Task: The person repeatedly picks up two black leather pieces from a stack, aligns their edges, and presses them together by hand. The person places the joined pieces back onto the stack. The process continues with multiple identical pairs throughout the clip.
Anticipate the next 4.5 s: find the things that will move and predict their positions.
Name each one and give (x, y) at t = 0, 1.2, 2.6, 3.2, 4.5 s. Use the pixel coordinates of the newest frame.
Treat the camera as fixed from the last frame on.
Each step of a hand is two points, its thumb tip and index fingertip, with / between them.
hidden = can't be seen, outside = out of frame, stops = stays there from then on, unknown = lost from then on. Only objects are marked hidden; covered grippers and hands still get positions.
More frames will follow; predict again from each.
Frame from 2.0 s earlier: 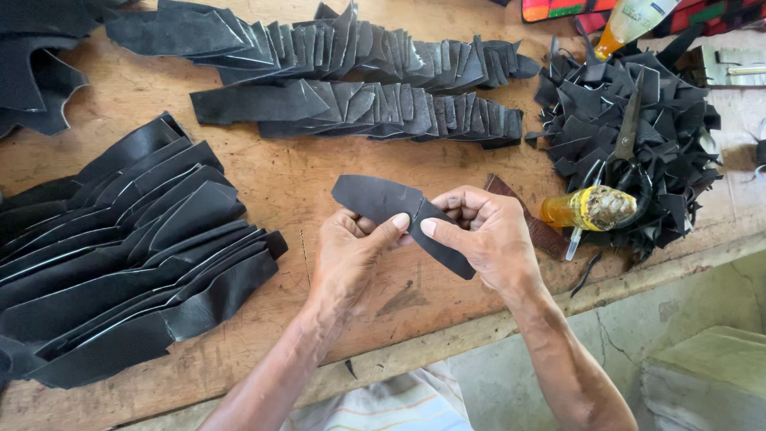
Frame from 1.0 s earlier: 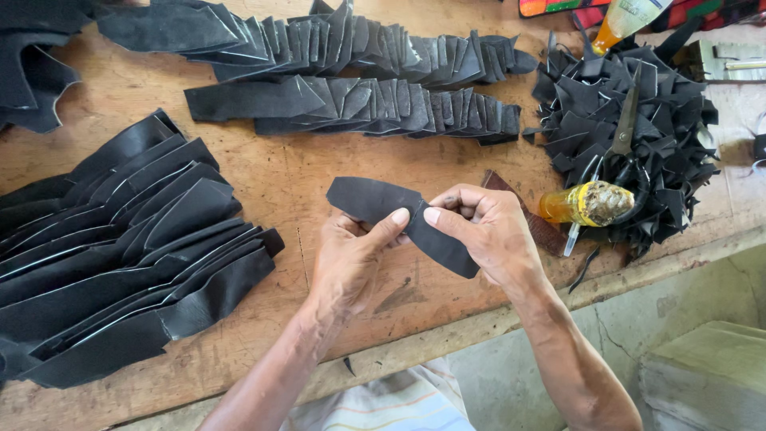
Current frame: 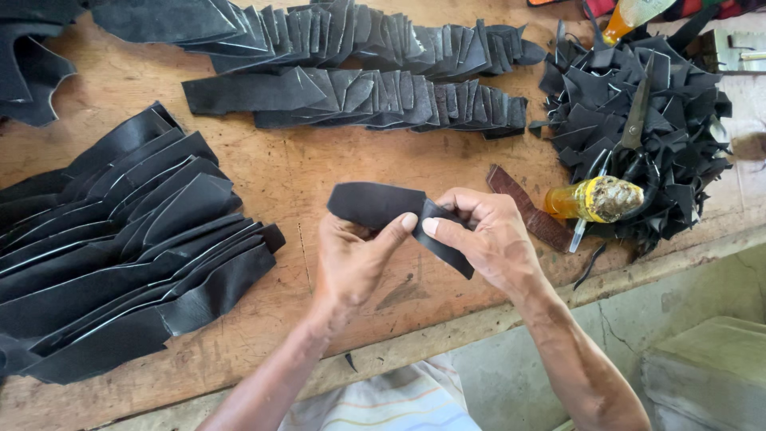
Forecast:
joined black leather strip: (407, 215) (410, 216) (450, 241) (310, 318) (168, 333)
left hand: (415, 221)/(409, 207) (399, 209)/(407, 200) (424, 246)/(422, 194) (217, 342)/(226, 305) (191, 326)/(135, 277)
right hand: (431, 227)/(428, 222) (431, 238)/(426, 220) (460, 253)/(453, 220) (362, 293)/(360, 278) (227, 267)/(210, 224)

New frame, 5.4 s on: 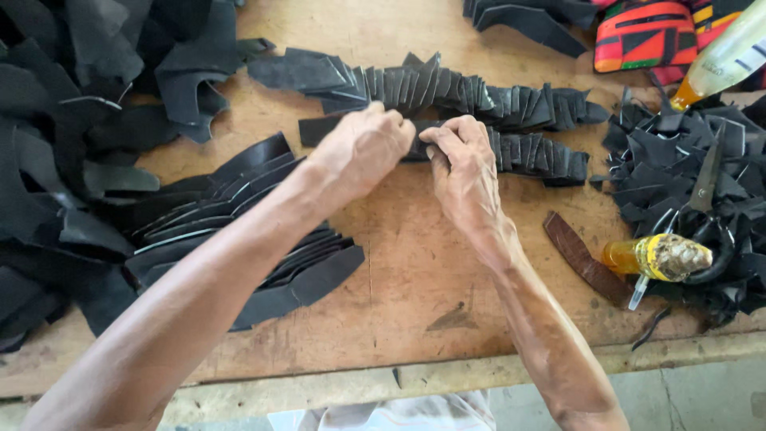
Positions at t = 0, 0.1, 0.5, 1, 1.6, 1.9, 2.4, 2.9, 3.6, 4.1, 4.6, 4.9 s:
long black leather piece: (321, 132) (321, 132) (366, 182) (430, 252) (496, 226) (495, 239) (537, 213) (559, 227) (537, 228) (545, 222) (519, 216) (516, 213)
small black leather piece: hidden hidden hidden (428, 197) (438, 202) (439, 207) (448, 232) (432, 236) (433, 244) stops
left hand: (386, 151)/(392, 138) (397, 142)/(396, 136) (392, 93)/(396, 93) (418, 191)/(420, 174) (428, 194)/(427, 190) (431, 197)/(429, 191) (447, 218)/(446, 209) (447, 228)/(460, 216) (449, 230)/(459, 228) stops
right hand: (432, 149)/(423, 136) (434, 152)/(424, 139) (428, 158)/(424, 145) (451, 151)/(458, 139) (531, 241)/(525, 218) (528, 247)/(502, 199) (513, 218)/(506, 213) (526, 222)/(528, 212) (495, 231)/(503, 218) (500, 239)/(507, 225) (477, 235)/(483, 221) (474, 234)/(478, 220)

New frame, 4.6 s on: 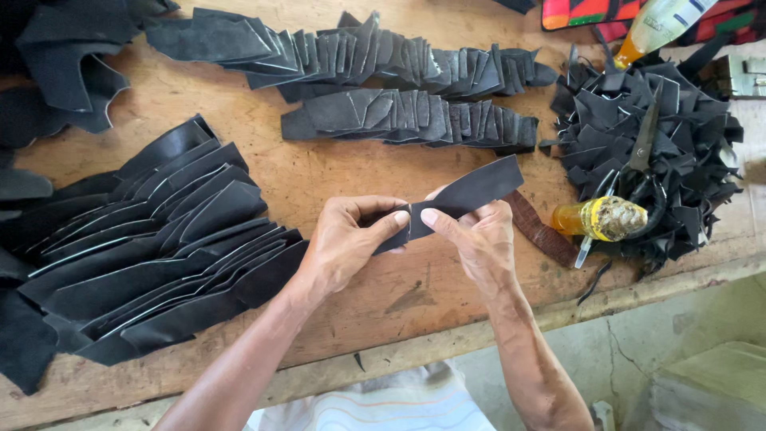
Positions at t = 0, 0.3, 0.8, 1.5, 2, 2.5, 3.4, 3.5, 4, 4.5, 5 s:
long black leather piece: (469, 194) (466, 191) (463, 190) (466, 186) (465, 182) (466, 185) (463, 178) (465, 177) (468, 177) (468, 178) (368, 180)
small black leather piece: (388, 232) (387, 231) (386, 232) (390, 233) (390, 236) (389, 239) (392, 238) (391, 237) (395, 237) (396, 236) (442, 224)

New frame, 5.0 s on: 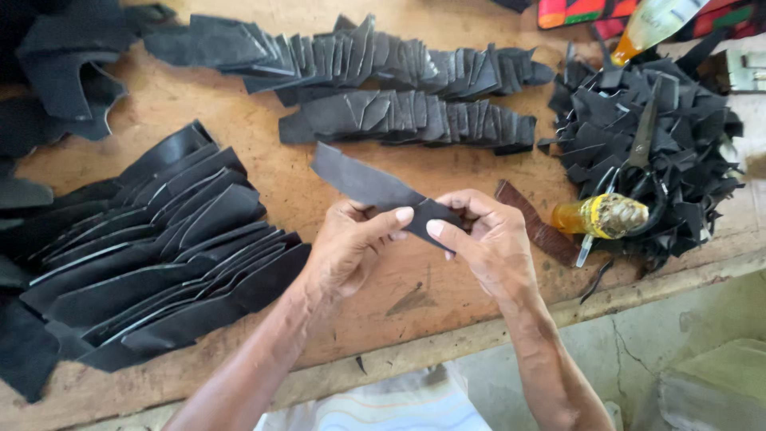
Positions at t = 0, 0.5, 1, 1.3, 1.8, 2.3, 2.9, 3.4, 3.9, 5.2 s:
long black leather piece: (366, 182) (435, 230) (421, 228) (414, 225) (412, 224) (409, 222) (409, 222) (412, 220) (415, 242) (405, 320)
small black leather piece: (440, 225) (500, 228) (493, 218) (488, 212) (487, 213) (484, 211) (483, 212) (483, 215) (484, 194) (448, 297)
left hand: (403, 213)/(404, 201) (444, 267)/(441, 253) (448, 229)/(457, 207) (443, 226)/(451, 213) (441, 220)/(452, 212) (437, 216)/(448, 207) (437, 217)/(447, 212) (438, 220)/(448, 212) (438, 221)/(449, 212) (414, 334)/(411, 293)
right hand: (432, 226)/(433, 206) (487, 228)/(486, 215) (479, 217)/(485, 205) (476, 212)/(472, 205) (468, 213)/(467, 210) (462, 211)/(461, 207) (462, 212)/(461, 209) (462, 212)/(461, 212) (468, 212)/(461, 202) (459, 298)/(457, 279)

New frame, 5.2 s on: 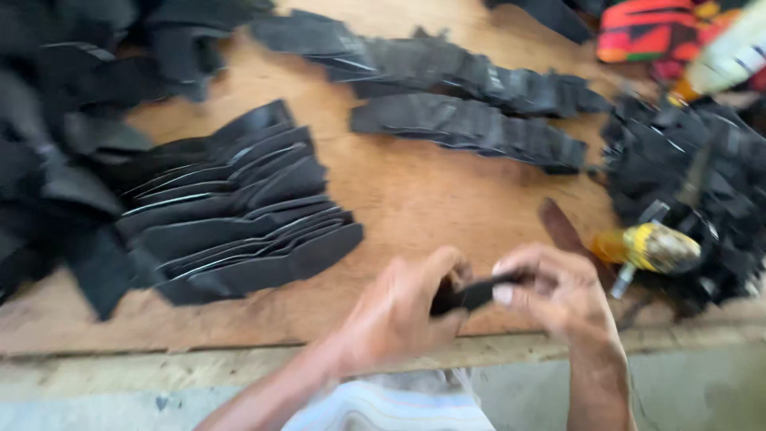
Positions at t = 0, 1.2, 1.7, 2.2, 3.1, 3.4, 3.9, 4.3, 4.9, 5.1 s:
long black leather piece: (452, 299) (216, 284) (239, 284) stops
small black leather piece: (493, 287) (284, 266) (305, 259) (328, 251) stops
long black leather piece: (372, 119) (372, 119) (372, 119) (398, 151) (450, 217) (449, 230) (459, 234) (461, 259) (434, 254) (436, 259)
small black leather piece: (399, 114) (399, 114) (399, 114) hidden hidden (480, 219) (478, 239) (486, 247) (531, 233) (529, 231)
left hand: (456, 317)/(459, 277) (254, 307)/(242, 284) (371, 242)/(370, 199) (411, 125)/(417, 112) (448, 187)/(450, 176) (470, 218)/(469, 195) (467, 216)/(470, 189) (479, 228)/(479, 217) (467, 247)/(475, 227) (462, 250)/(471, 229)
right hand: (499, 295)/(500, 276) (310, 262)/(280, 251) (439, 155)/(446, 129) (447, 136)/(464, 100) (492, 177)/(484, 166) (487, 228)/(482, 214) (493, 233)/(491, 227) (500, 227)/(497, 226) (536, 231)/(536, 212) (535, 237)/(534, 217)

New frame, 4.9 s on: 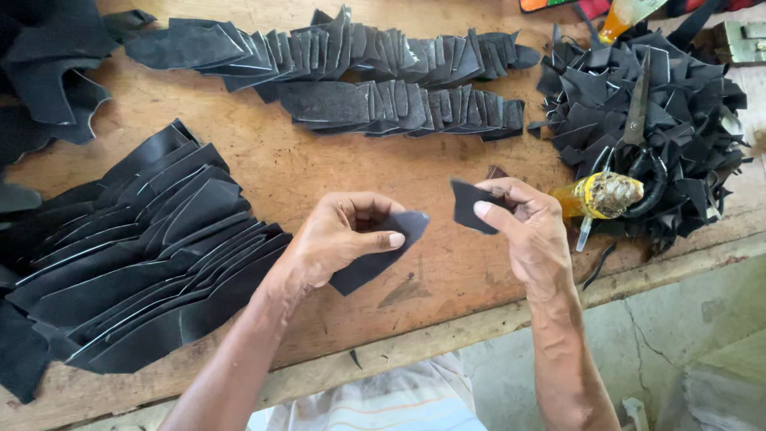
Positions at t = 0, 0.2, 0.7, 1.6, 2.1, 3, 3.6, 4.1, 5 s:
long black leather piece: (377, 251) (382, 255) (390, 264) (373, 206) stops
small black leather piece: (478, 207) (475, 206) (467, 235) (476, 220) (467, 228) (464, 228) (462, 227) (461, 226) (454, 230)
left hand: (403, 241)/(410, 216) (401, 244)/(408, 219) (400, 243)/(407, 213) (405, 224)/(411, 203) (409, 227)/(417, 207) (404, 221)/(406, 202) (404, 221)/(406, 205) stops
right hand: (476, 207)/(474, 187) (476, 213)/(473, 193) (453, 251)/(452, 235) (467, 216)/(474, 199) (451, 219)/(456, 201) (442, 218)/(443, 200) (439, 218)/(440, 202) (438, 217)/(438, 199) (433, 210)/(430, 200)

